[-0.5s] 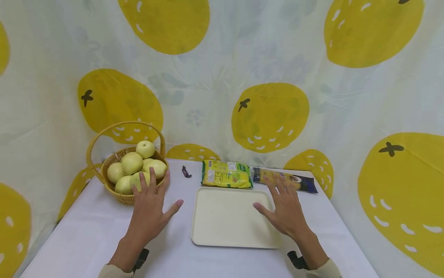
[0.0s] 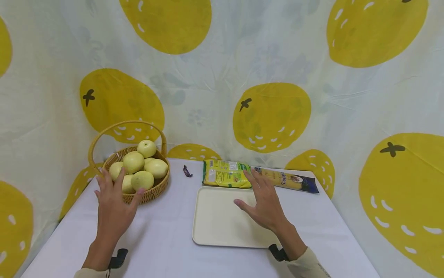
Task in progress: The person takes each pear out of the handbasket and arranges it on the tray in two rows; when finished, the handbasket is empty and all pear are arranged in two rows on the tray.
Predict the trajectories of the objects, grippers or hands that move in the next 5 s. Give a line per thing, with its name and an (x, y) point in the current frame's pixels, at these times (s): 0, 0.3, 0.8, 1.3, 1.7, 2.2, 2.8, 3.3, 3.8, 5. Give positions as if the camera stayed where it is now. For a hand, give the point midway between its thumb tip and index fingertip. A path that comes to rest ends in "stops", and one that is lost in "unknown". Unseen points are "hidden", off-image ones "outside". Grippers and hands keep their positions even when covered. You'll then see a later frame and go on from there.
pale yellow pear: (142, 181) (142, 181) (142, 181) (142, 181) (142, 181) (142, 181) (142, 181) (142, 181) (139, 181) (187, 177)
left hand: (137, 179) (121, 179) (114, 179) (116, 181) stops
right hand: (244, 187) (234, 185) (218, 183) (200, 180) (180, 180) (155, 181) (141, 182) (142, 181) (140, 182) (189, 179)

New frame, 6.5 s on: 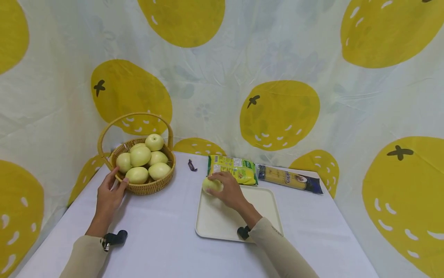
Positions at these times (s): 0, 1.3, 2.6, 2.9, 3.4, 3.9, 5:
pale yellow pear: (160, 171) (160, 171) (160, 171) (160, 171) (159, 171) (158, 171) (167, 164)
right hand: (212, 185) (214, 183) (171, 165) (163, 165) (158, 167) (158, 170) (165, 160)

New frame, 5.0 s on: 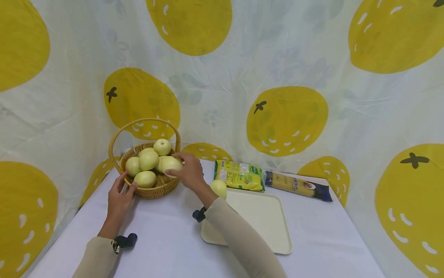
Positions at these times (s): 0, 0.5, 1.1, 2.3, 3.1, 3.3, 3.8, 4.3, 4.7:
pale yellow pear: (171, 166) (187, 164) (211, 170) (237, 191) (240, 190) (240, 190) (234, 190) (237, 191) (238, 190)
right hand: (172, 164) (188, 163) (214, 167) (241, 187) (246, 187) stops

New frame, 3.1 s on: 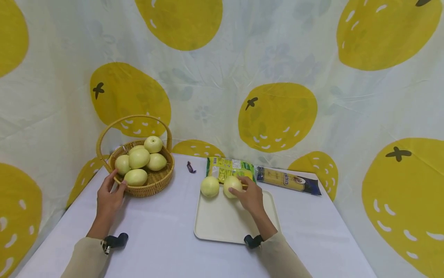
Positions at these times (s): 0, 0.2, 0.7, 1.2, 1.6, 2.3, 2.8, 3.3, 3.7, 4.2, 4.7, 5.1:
right hand: (238, 184) (238, 185) (234, 186) (236, 186) (238, 185) (209, 169) (175, 164) (152, 164) (138, 163) (137, 170) (136, 177) (137, 177)

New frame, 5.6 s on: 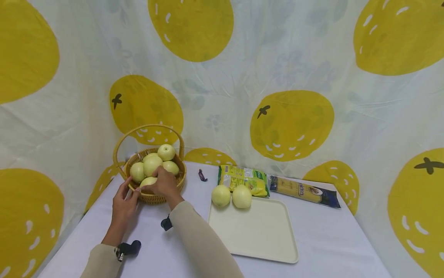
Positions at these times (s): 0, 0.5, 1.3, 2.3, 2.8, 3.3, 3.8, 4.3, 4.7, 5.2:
pale yellow pear: (149, 185) (149, 184) (148, 176) (157, 178) (169, 176) (190, 179) (212, 180) (235, 182) (251, 188) (262, 197)
right hand: (151, 184) (152, 183) (154, 173) (163, 176) (176, 176) (197, 179) (220, 180) (243, 182) (260, 188) (271, 197)

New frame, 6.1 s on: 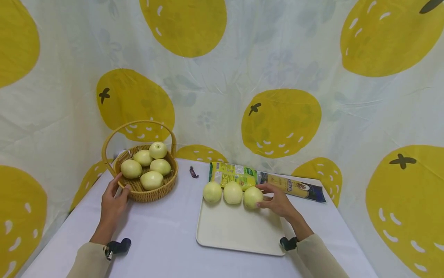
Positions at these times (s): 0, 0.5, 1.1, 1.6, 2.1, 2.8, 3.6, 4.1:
right hand: (260, 196) (257, 196) (258, 193) (241, 182) (215, 176) (184, 171) (154, 172) (150, 176)

